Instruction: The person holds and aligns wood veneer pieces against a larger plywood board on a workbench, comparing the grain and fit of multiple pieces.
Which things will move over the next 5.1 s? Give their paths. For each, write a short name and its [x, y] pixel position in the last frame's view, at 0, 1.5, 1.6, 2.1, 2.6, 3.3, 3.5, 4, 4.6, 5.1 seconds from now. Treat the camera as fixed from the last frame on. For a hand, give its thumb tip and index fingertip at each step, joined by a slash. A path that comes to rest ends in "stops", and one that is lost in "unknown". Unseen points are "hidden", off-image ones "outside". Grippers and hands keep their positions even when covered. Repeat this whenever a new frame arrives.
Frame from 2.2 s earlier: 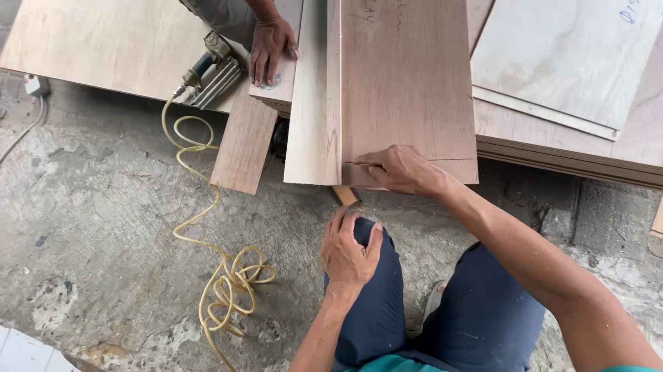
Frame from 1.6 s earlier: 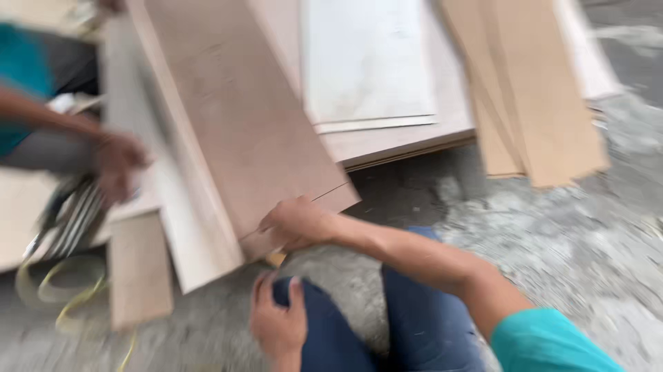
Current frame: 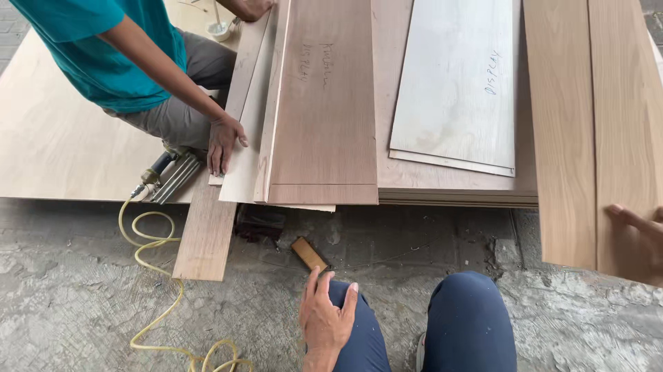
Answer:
wide wood veneer panel: [568, 109] [291, 67] [317, 63] [317, 63] [317, 63] [317, 63] [317, 63] [317, 63] [328, 67] [335, 57]
narrow wood veneer strip: [627, 114] [322, 69] [321, 69] [364, 78] [359, 74] [364, 71] [364, 73] [361, 83] [361, 78] [365, 76]
left hand: [355, 291]/[334, 279] [349, 281]/[332, 275] [346, 279]/[330, 274] [346, 282]/[330, 275] [347, 284]/[332, 277] [348, 281]/[333, 274] [346, 281]/[332, 275] [347, 282]/[333, 275] [317, 195]/[295, 184] [330, 194]/[302, 174]
right hand: [611, 210]/[648, 224] [323, 144]/[340, 149] [329, 148]/[340, 151] [374, 153]/[374, 158] [374, 153]/[363, 149] [380, 146]/[374, 131] [378, 144]/[377, 128] [364, 143]/[376, 127] [362, 144]/[374, 131] [362, 148]/[373, 135]

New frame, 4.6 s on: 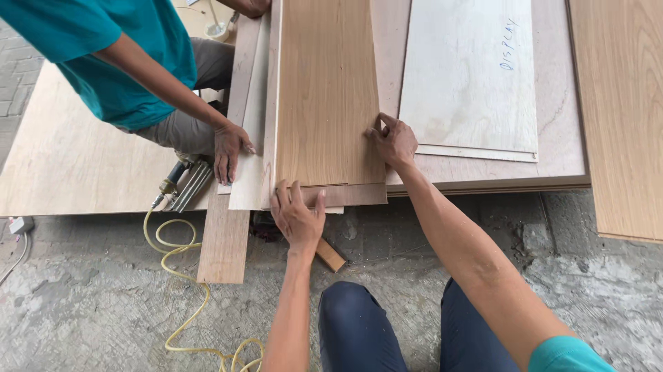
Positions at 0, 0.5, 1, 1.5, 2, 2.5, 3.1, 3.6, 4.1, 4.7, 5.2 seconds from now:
wide wood veneer panel: [310, 72] [316, 61] [322, 56] [329, 53] [333, 58] [331, 57] [331, 62] [322, 68] [314, 77] [323, 84] [319, 89]
narrow wood veneer strip: [358, 70] [362, 68] [365, 67] [399, 89] [417, 87] [421, 66] [392, 50] [384, 57] [470, 166] [502, 202] [489, 196]
left hand: [323, 197]/[300, 187] [336, 195]/[307, 177] [351, 192]/[304, 177] [351, 186]/[319, 164] [345, 195]/[337, 171] [341, 197]/[331, 172] [350, 191]/[336, 170] [350, 192]/[337, 171] [349, 188]/[338, 168] [344, 198]/[351, 179] [347, 197]/[353, 181]
right hand: [367, 138]/[379, 123] [367, 143]/[379, 127] [384, 131]/[386, 123] [432, 170]/[435, 154] [439, 167]/[446, 150] [435, 157]/[451, 135] [406, 115]/[420, 94] [400, 120]/[412, 99] [552, 254]/[542, 255] [625, 333]/[637, 356] [612, 331]/[622, 347]

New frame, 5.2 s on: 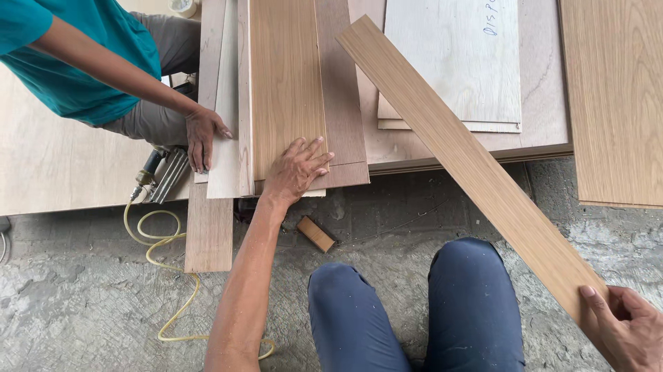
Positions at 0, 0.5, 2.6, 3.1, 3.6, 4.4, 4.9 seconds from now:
wide wood veneer panel: [286, 62] [289, 59] [275, 63] [273, 35] [281, 32] [291, 33] [292, 34]
narrow wood veneer strip: [471, 167] [471, 189] hidden hidden [485, 114] [448, 86] [450, 85]
left hand: [328, 177]/[333, 160] [324, 176]/[331, 161] [406, 224]/[422, 227] [269, 183]/[265, 184] [329, 177]/[294, 154] [326, 179]/[284, 155] [326, 179]/[284, 155]
right hand: [587, 293]/[595, 306] [594, 300]/[608, 313] unknown

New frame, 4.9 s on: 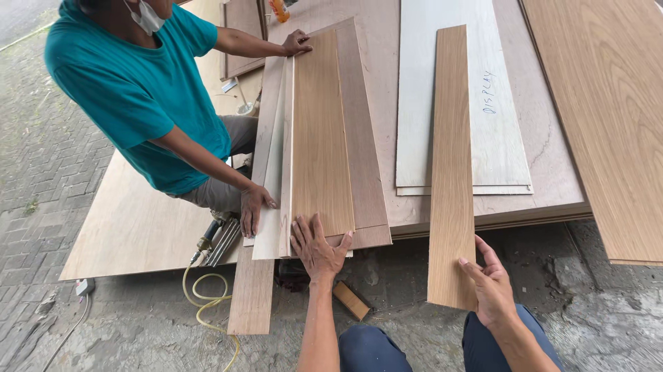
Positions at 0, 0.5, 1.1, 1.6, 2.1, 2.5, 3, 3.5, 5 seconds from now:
wide wood veneer panel: [320, 127] [319, 126] [318, 126] [319, 140] [322, 143] [322, 142] [318, 136] [314, 131] [319, 145]
narrow wood veneer strip: [452, 155] [450, 156] [447, 154] [446, 160] [444, 165] [442, 166] [442, 158] [444, 160] [387, 158]
left hand: [352, 239]/[316, 219] [352, 239]/[314, 222] [352, 239]/[313, 222] [353, 241]/[321, 221] [351, 226]/[346, 234] [351, 228]/[346, 230] [353, 233]/[348, 233] [334, 255]/[323, 239] [326, 241]/[303, 238]
right hand: [464, 265]/[474, 243] [463, 265]/[475, 239] [462, 264]/[472, 238] [463, 265]/[475, 239] [458, 266]/[469, 240] [457, 269]/[468, 243] [455, 267]/[467, 240] [453, 274]/[460, 249] [410, 253]/[419, 232]

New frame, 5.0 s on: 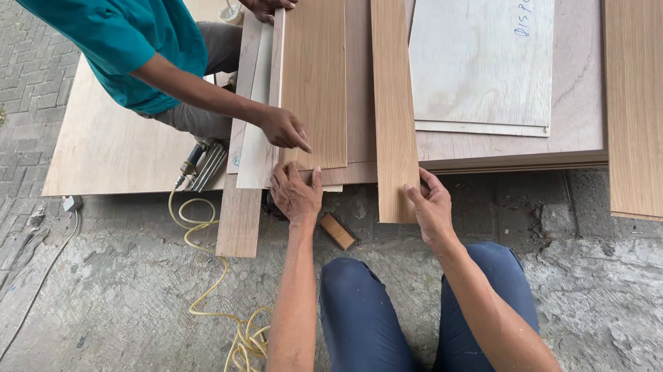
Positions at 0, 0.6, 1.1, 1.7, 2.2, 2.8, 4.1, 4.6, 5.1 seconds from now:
wide wood veneer panel: [314, 60] [313, 59] [312, 58] [313, 60] [315, 58] [315, 64] [313, 43] stops
narrow wood veneer strip: [394, 83] [390, 82] [387, 82] [392, 82] [402, 78] [401, 85] [393, 25] [395, 30] [389, 27]
left hand: [317, 174]/[292, 170] [319, 172]/[294, 170] [319, 175]/[293, 170] [334, 181]/[337, 170] [341, 179]/[333, 167] [337, 176]/[346, 168] [363, 186]/[351, 169] stops
right hand: [406, 192]/[417, 171] [403, 195]/[414, 174] [401, 200]/[411, 177] [405, 195]/[416, 174] [421, 188]/[434, 165] [415, 192]/[426, 167] [415, 130]/[423, 110] stops

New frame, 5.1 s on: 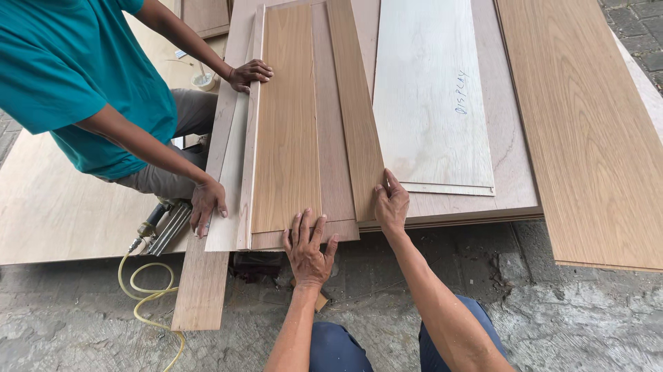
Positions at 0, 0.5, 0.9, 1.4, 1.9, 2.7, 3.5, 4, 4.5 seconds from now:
wide wood veneer panel: [287, 112] [285, 114] [283, 127] [281, 118] [281, 118] [281, 118] [281, 118] [282, 119] [287, 113]
narrow wood veneer strip: [354, 101] [355, 102] [356, 114] [358, 104] [357, 113] [352, 102] [351, 108] [343, 111] [330, 104]
left hand: [337, 241]/[326, 224] [338, 241]/[326, 225] [337, 240]/[324, 222] [346, 243]/[347, 232] [351, 237]/[355, 228] [335, 237]/[329, 232] [340, 253]/[317, 235] [313, 231]/[279, 224] [311, 227]/[269, 221]
right hand: [382, 192]/[388, 173] [380, 193]/[388, 178] [378, 192]/[386, 174] [382, 194]/[389, 178] [378, 191]/[387, 174] [379, 193]/[387, 176] [372, 193]/[385, 179] [360, 208]/[365, 187] [350, 206]/[354, 191]

